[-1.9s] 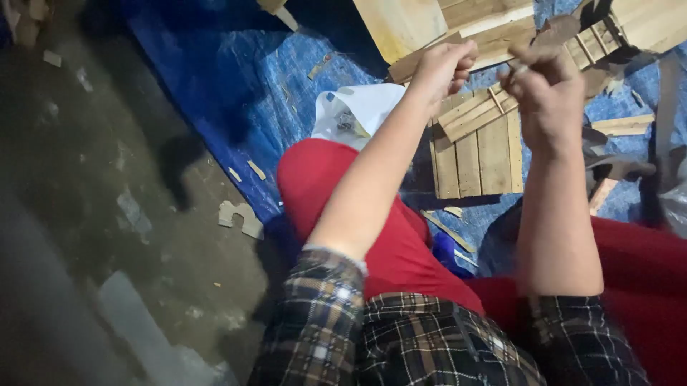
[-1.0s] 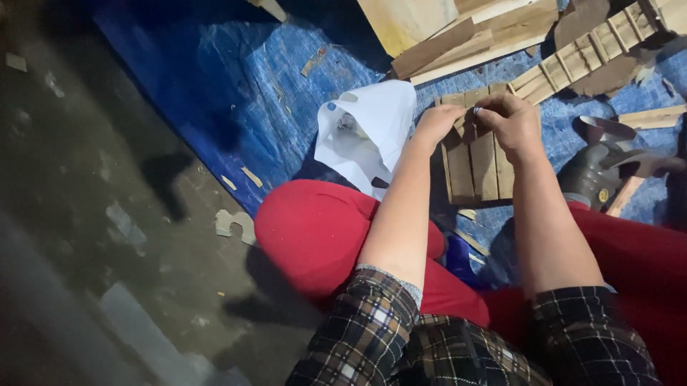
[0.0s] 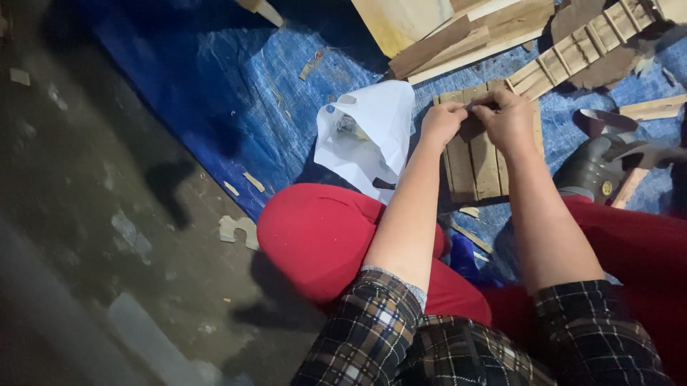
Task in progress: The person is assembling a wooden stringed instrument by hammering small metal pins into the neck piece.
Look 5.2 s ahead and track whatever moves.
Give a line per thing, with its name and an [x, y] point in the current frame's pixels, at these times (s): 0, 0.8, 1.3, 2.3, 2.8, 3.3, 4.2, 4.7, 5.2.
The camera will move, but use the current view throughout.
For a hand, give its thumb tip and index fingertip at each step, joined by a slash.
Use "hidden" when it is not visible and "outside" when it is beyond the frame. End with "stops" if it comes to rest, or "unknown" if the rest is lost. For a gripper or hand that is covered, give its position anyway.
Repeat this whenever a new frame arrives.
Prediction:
claw hammer: [632, 183] [632, 183] [632, 183] [632, 183] [632, 183] [648, 181] [541, 131] [549, 139] [543, 141]
small metal pin: [470, 107] [471, 109] [474, 107] [469, 105] [479, 102] [482, 104] [486, 111] [485, 108] [480, 110]
left hand: [464, 111]/[463, 108] [462, 113]/[462, 113] [470, 116]/[473, 105] [474, 109]/[468, 106] [481, 110]/[475, 104] [485, 111]/[478, 107] [485, 119]/[481, 113] stops

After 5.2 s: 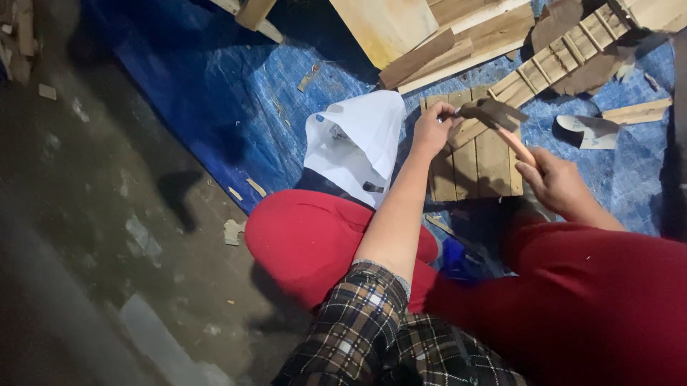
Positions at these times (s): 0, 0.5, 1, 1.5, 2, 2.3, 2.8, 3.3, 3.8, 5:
claw hammer: [513, 142] [534, 144] [531, 152] [530, 156] [528, 156] [528, 157] [525, 158] [529, 159] [520, 145] [537, 144]
small metal pin: [455, 113] [442, 98] [452, 104] [458, 121] [462, 122] [458, 121] [464, 122] [465, 121] [468, 125] hidden
left hand: [458, 120]/[454, 114] [443, 106]/[440, 106] [453, 116]/[457, 100] [458, 128]/[453, 120] [462, 127]/[454, 121] [457, 127]/[451, 121] [465, 129]/[456, 119] [465, 127]/[460, 121] [463, 130]/[461, 122] [459, 121]/[449, 103]
right hand: [522, 166]/[524, 163] [537, 173]/[538, 172] [536, 182]/[534, 174] [535, 185]/[530, 183] [534, 187]/[531, 184] [535, 188]/[532, 188] [533, 189]/[530, 188] [535, 187]/[531, 184] [529, 174]/[534, 166] [542, 172]/[543, 166]

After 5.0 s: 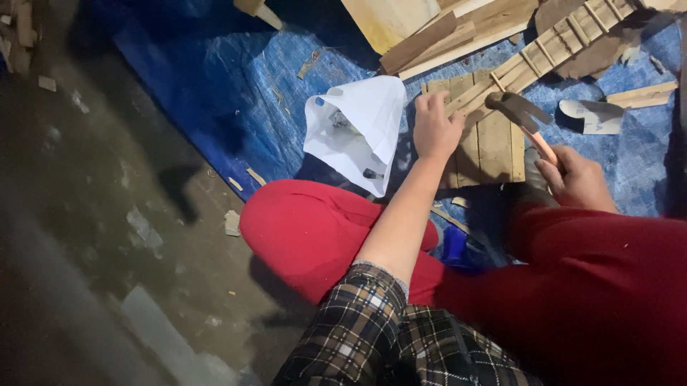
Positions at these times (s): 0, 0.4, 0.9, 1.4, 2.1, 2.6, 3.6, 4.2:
claw hammer: [537, 137] [557, 145] [554, 152] [562, 150] [553, 150] [555, 149] [531, 138] [512, 141]
small metal pin: hidden [493, 112] hidden hidden [457, 113] [456, 114] [457, 114] hidden
left hand: [457, 115]/[447, 96] [477, 118]/[483, 106] [495, 116]/[498, 103] [497, 113]/[494, 115] [451, 113]/[450, 113] stops
right hand: [542, 166]/[544, 160] [554, 179]/[557, 173] [552, 186]/[555, 176] [557, 184]/[557, 179] [551, 183]/[548, 180] [553, 184]/[550, 179] [540, 168]/[539, 156] [524, 166]/[526, 160]

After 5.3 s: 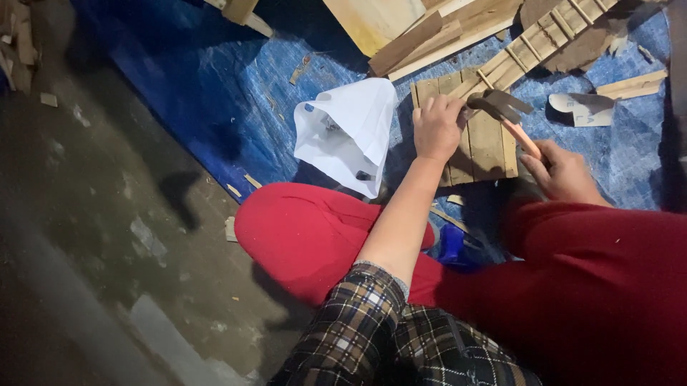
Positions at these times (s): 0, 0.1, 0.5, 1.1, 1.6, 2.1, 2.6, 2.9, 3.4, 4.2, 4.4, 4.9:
left hand: [462, 114]/[461, 103] [457, 112]/[456, 104] [449, 113]/[451, 98] [456, 118]/[457, 105] [454, 119]/[454, 107] [453, 122]/[456, 107] [448, 123]/[442, 98] [463, 123]/[440, 97] [464, 123]/[448, 106] [457, 123]/[457, 116] stops

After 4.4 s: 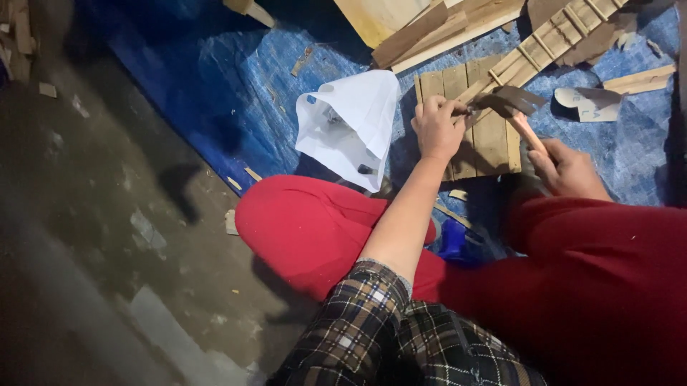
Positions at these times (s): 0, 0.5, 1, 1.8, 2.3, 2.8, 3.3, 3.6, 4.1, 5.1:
wooden stringed instrument: [560, 35] [560, 35] [560, 35] [560, 35] [590, 10] [594, 8] outside [394, 21] [357, 66] [365, 87]
claw hammer: [524, 128] [514, 131] [521, 141] [558, 134] [588, 174] [578, 184] [581, 187] [585, 171] [540, 154] [531, 150]
small metal pin: [469, 110] hidden hidden [479, 96] stops
left hand: [462, 119]/[461, 113] [465, 121]/[460, 109] [466, 123]/[461, 107] [458, 102]/[448, 91] [534, 72]/[507, 48] [546, 72]/[531, 46] [514, 57]/[476, 48] [425, 36]/[390, 60] [381, 57]/[368, 89] [383, 87]/[373, 91]
right hand: [533, 156]/[531, 149] [528, 159]/[527, 150] [530, 162]/[528, 148] [560, 163]/[557, 156] [584, 210]/[586, 199] [575, 212]/[586, 201] [579, 216]/[587, 207] [585, 189]/[580, 183] [548, 170]/[544, 168] [539, 172]/[544, 171]

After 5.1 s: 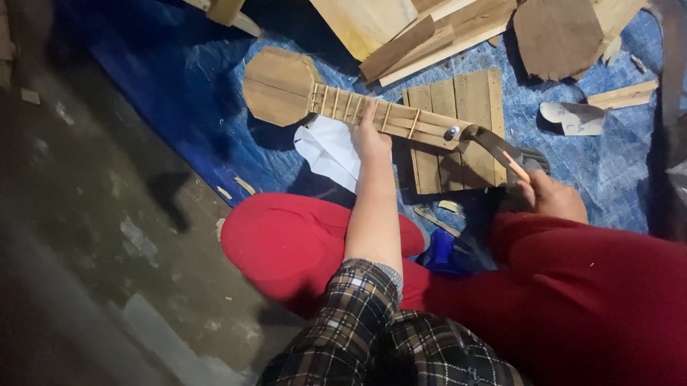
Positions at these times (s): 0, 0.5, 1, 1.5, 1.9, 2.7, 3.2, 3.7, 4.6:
claw hammer: [513, 164] [516, 141] [521, 142] [531, 140] [515, 140] [514, 143] [516, 145] [536, 145] [592, 169]
left hand: [368, 103]/[359, 105] [374, 100]/[360, 101] [374, 97]/[373, 97] [372, 99]/[371, 99] [373, 100]/[371, 99] [375, 101]/[367, 98] [372, 100]/[370, 103] [371, 101]/[364, 104] [368, 91]/[366, 111]
right hand: [521, 186]/[526, 184] [526, 166]/[532, 155] [529, 165]/[536, 156] [534, 163]/[539, 157] [531, 166]/[541, 160] [528, 167]/[545, 168] [533, 169]/[545, 165] [539, 170]/[548, 171] [583, 188]/[604, 176]

